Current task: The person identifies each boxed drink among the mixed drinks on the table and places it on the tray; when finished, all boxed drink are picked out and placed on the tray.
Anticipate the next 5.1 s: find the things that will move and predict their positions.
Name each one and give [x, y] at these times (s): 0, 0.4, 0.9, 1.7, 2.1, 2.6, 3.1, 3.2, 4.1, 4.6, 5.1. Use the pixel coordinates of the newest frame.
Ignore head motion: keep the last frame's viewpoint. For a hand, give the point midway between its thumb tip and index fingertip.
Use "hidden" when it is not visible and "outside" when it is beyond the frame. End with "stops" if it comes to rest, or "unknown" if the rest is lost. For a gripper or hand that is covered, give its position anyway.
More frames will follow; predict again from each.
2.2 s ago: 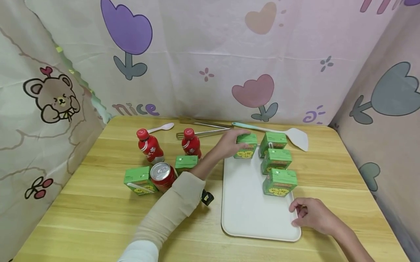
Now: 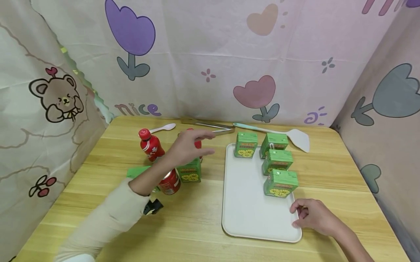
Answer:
green drink carton: [190, 171] [190, 171] [190, 171] [189, 168] [189, 167] [191, 164] [201, 161] [205, 161] [230, 161] [244, 161] [250, 161]
left hand: [211, 144] [193, 152] [184, 160] [186, 164] [187, 161] [189, 158] [199, 154] [203, 153] [229, 154] [244, 156] [251, 158]

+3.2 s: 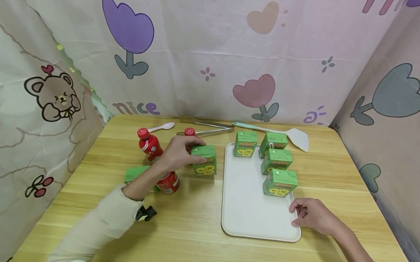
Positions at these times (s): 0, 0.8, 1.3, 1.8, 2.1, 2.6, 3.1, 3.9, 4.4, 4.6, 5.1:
green drink carton: [205, 161] [229, 161] [243, 161] [249, 161] stops
left hand: [202, 153] [229, 154] [243, 156] [250, 157] [251, 156] [249, 154] [247, 151] [207, 148] [166, 158] [148, 164] [136, 175]

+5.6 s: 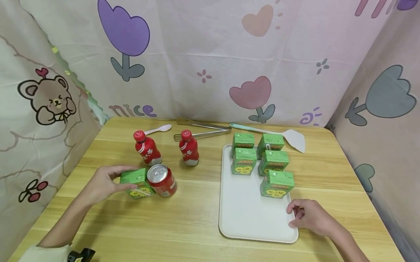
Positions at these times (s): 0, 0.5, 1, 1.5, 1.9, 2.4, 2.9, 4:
green drink carton with straw: [137, 183] [133, 193] [146, 203] [165, 205] [180, 202] [205, 195] [225, 186] hidden
left hand: [131, 179] [126, 190] [140, 201] [161, 203] [178, 198] [206, 191] [227, 182] unknown

